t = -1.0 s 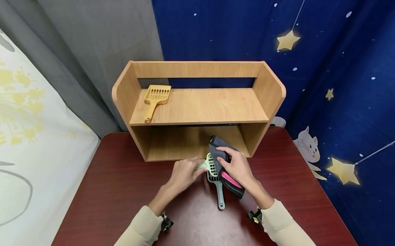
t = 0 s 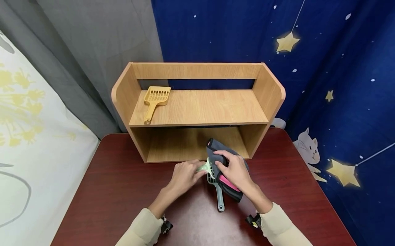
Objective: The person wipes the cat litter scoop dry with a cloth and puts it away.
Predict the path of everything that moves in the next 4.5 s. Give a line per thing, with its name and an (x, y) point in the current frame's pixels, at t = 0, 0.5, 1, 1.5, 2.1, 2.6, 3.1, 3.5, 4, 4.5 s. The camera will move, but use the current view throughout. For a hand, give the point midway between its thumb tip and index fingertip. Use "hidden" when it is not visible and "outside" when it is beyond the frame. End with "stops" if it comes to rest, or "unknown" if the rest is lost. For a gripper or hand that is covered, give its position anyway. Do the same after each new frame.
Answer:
green litter scoop: (207, 167) (211, 165) (206, 159) (204, 152) (205, 150) (207, 153) (205, 150) (206, 153) (200, 152) (188, 148)
dark grey and pink cloth: (226, 168) (234, 167) (238, 165) (230, 165) (213, 174) (231, 159) (215, 169) (224, 167) (232, 162) (241, 163)
left hand: (203, 169) (198, 167) (192, 164) (191, 160) (196, 158) (194, 160) (196, 157) (194, 160) (187, 161) (177, 158)
right hand: (212, 157) (229, 152) (239, 150) (231, 152) (209, 164) (232, 147) (211, 160) (222, 153) (235, 149) (244, 151)

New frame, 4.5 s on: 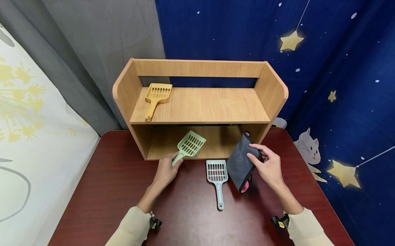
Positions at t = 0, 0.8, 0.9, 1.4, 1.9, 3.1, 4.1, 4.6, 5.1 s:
green litter scoop: (189, 146) (168, 141) (167, 141) (163, 140) stops
dark grey and pink cloth: (242, 163) (245, 165) (245, 164) (245, 164) (248, 164) (261, 162) (260, 164) stops
left hand: (177, 156) (162, 151) (162, 151) (159, 150) (167, 151) (209, 176) (210, 177) (204, 180) (203, 180)
right hand: (245, 150) (250, 153) (251, 153) (250, 153) (253, 152) (265, 151) (264, 154) stops

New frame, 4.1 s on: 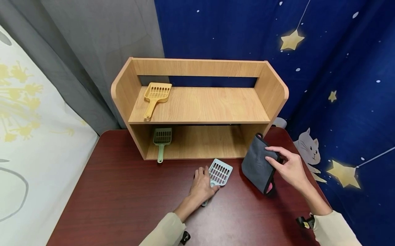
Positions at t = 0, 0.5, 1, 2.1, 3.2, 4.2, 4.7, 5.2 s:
light blue litter scoop: (218, 177) (215, 176) (214, 177) (227, 178) (227, 176) (220, 169) (224, 160) (221, 159)
dark grey and pink cloth: (259, 164) (258, 165) (257, 166) (237, 160) (230, 157) (249, 162) (232, 173) (225, 177)
left hand: (209, 177) (203, 180) (202, 180) (212, 178) (212, 174) (206, 171) (209, 165) (206, 164)
right hand: (264, 155) (263, 154) (261, 154) (233, 154) (226, 154) (247, 147) (237, 147) (234, 150)

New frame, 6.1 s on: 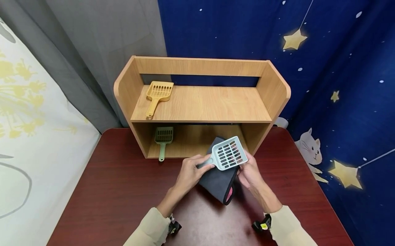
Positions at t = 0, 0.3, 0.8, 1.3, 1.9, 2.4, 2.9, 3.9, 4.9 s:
light blue litter scoop: (224, 156) (220, 157) (214, 158) (214, 160) (211, 168) (217, 167) (213, 168) (216, 163) (212, 149)
dark grey and pink cloth: (220, 176) (241, 162) (247, 156) (247, 157) (230, 169) (235, 167) (233, 168) (241, 164) (225, 164)
left hand: (209, 161) (205, 163) (200, 164) (200, 165) (208, 170) (206, 170) (211, 170) (202, 168) (204, 155)
right hand: (232, 151) (247, 144) (256, 141) (251, 141) (213, 158) (227, 153) (215, 158) (241, 147) (218, 157)

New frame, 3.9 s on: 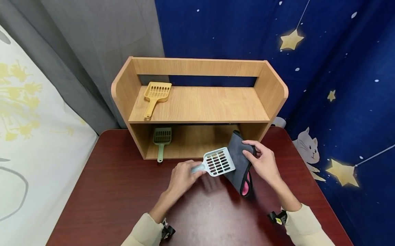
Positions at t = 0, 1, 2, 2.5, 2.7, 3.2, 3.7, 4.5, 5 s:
light blue litter scoop: (215, 163) (210, 149) (210, 149) (209, 151) (211, 152) (206, 148) (199, 144) (191, 139) (189, 139)
dark grey and pink cloth: (239, 164) (223, 164) (226, 162) (222, 167) (231, 164) (241, 161) (256, 163) (256, 169) (241, 173)
left hand: (200, 169) (203, 155) (200, 156) (199, 157) (198, 159) (194, 156) (188, 153) (185, 148) (187, 151)
right hand: (239, 147) (217, 157) (220, 154) (221, 155) (230, 151) (244, 149) (259, 152) (250, 162) (231, 171)

